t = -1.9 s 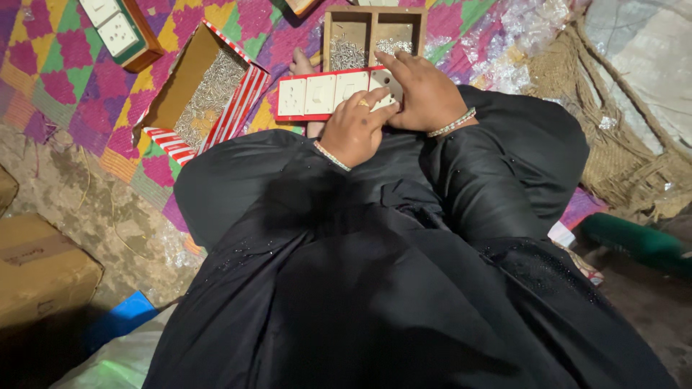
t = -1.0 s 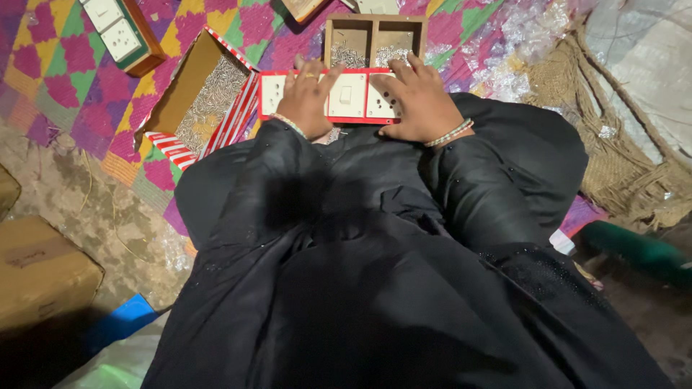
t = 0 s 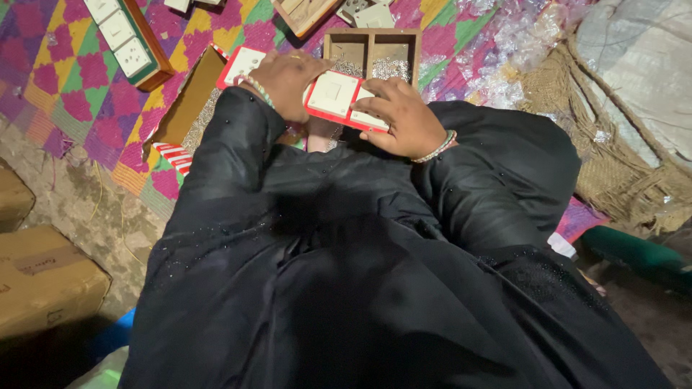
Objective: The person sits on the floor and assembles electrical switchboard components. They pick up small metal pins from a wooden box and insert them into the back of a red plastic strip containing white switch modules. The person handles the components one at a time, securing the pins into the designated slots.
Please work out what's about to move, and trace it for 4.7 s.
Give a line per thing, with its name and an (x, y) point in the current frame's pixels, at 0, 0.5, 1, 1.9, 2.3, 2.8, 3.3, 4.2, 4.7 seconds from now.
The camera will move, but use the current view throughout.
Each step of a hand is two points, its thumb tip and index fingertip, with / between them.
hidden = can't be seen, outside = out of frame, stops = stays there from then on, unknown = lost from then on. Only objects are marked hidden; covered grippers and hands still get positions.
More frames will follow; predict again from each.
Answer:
red switchboard plate with white modules: (308, 90) (316, 98) (358, 46) (425, 22) (429, 13) (435, 15) (431, 11) outside outside
red-and-white striped cardboard box of screws: (195, 110) (195, 110) (195, 110) (195, 110) (195, 110) (195, 110) (188, 116) (136, 179) (136, 179)
left hand: (320, 111)/(328, 63) (304, 117)/(328, 84) (326, 49)/(319, 22) (387, 74)/(382, 70) (378, 79)/(360, 78) (279, 86)/(255, 77) (231, 119)/(233, 113) (322, 105)/(313, 98) (344, 99)/(347, 96)
right hand: (364, 138)/(356, 107) (361, 134)/(360, 111) (401, 82)/(395, 76) (452, 46)/(443, 43) (452, 46)/(444, 39) (457, 48)/(445, 42) (464, 44)/(435, 35) (468, 36)/(439, 26) (480, 31)/(451, 24)

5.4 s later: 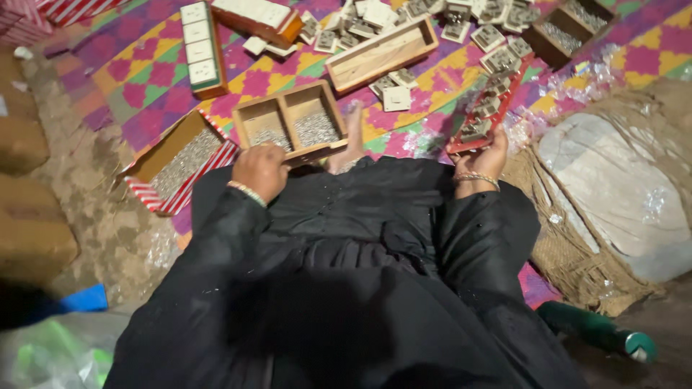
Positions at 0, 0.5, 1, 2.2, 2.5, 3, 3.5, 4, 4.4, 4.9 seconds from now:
red switchboard plate with white modules: (488, 107) (487, 91) (468, 93) (437, 89) (414, 77) (394, 109) (350, 141) (354, 160) (355, 164) (357, 165)
two-compartment wooden box of pins: (290, 126) (215, 174) (232, 174) (248, 183) (259, 191) (276, 200) (272, 203) (286, 202) stops
left hand: (286, 167)/(282, 160) (218, 220)/(210, 209) (226, 234)/(217, 223) (240, 238)/(233, 224) (251, 245)/(246, 232) (264, 254)/(262, 243) (266, 256)/(263, 242) (277, 250)/(269, 235) (317, 221)/(308, 211) (314, 215)/(315, 213)
right hand: (502, 128)/(483, 120) (512, 133)/(481, 116) (503, 125)/(467, 111) (485, 127)/(443, 111) (472, 120)/(429, 105) (443, 143)/(412, 132) (392, 169)/(368, 158) (395, 180)/(364, 180) (392, 185)/(366, 182) (394, 185)/(370, 181)

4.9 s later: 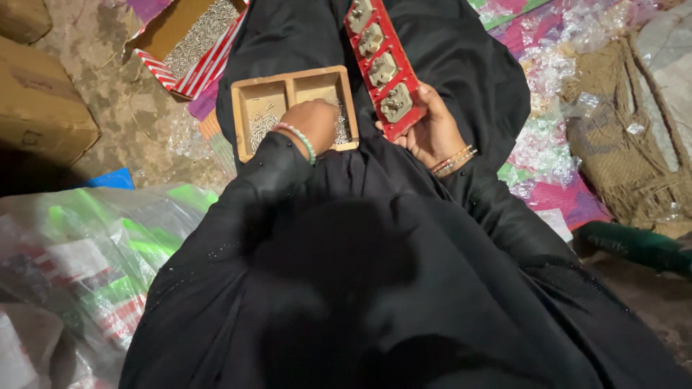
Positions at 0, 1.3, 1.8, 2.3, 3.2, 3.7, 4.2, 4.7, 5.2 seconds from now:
red switchboard plate with white modules: (379, 58) (461, 40) (459, 33) (446, 36) (416, 57) (416, 59) (412, 61) (414, 58) (416, 50)
left hand: (328, 124)/(329, 121) (346, 113)/(342, 104) (420, 116)/(427, 112) (411, 110)/(415, 110) (429, 116)/(425, 110) (432, 127)/(431, 122) (413, 132)/(431, 127) (398, 117)/(404, 105) (370, 102)/(369, 93)
right hand: (425, 84)/(394, 80) (510, 46)/(483, 24) (503, 61)/(481, 44) (481, 82)/(468, 72) (420, 134)/(436, 93) (424, 132)/(436, 91) (426, 131)/(442, 85) (419, 135)/(425, 94) (419, 124)/(422, 85)

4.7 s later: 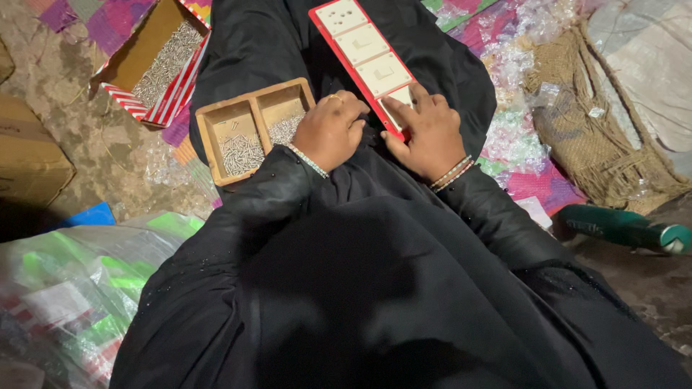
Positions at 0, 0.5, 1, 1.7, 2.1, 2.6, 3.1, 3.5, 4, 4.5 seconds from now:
red switchboard plate with white modules: (371, 62) (373, 52) (393, 44) (349, 88) (352, 91) stops
left hand: (362, 123)/(366, 110) (332, 111)/(330, 102) (292, 111)/(289, 105) (289, 128)/(288, 128) (289, 129)/(287, 131) (303, 120)/(297, 119) (318, 121)/(322, 119) (325, 113)/(329, 110) (364, 99)/(368, 93) (368, 103)/(371, 94)
right hand: (386, 138)/(386, 97) (386, 126)/(384, 87) (427, 74)/(415, 51) (405, 103)/(367, 103) (408, 103)/(367, 105) (408, 107)/(369, 109) (406, 111)/(370, 113) (405, 109)/(367, 112) stops

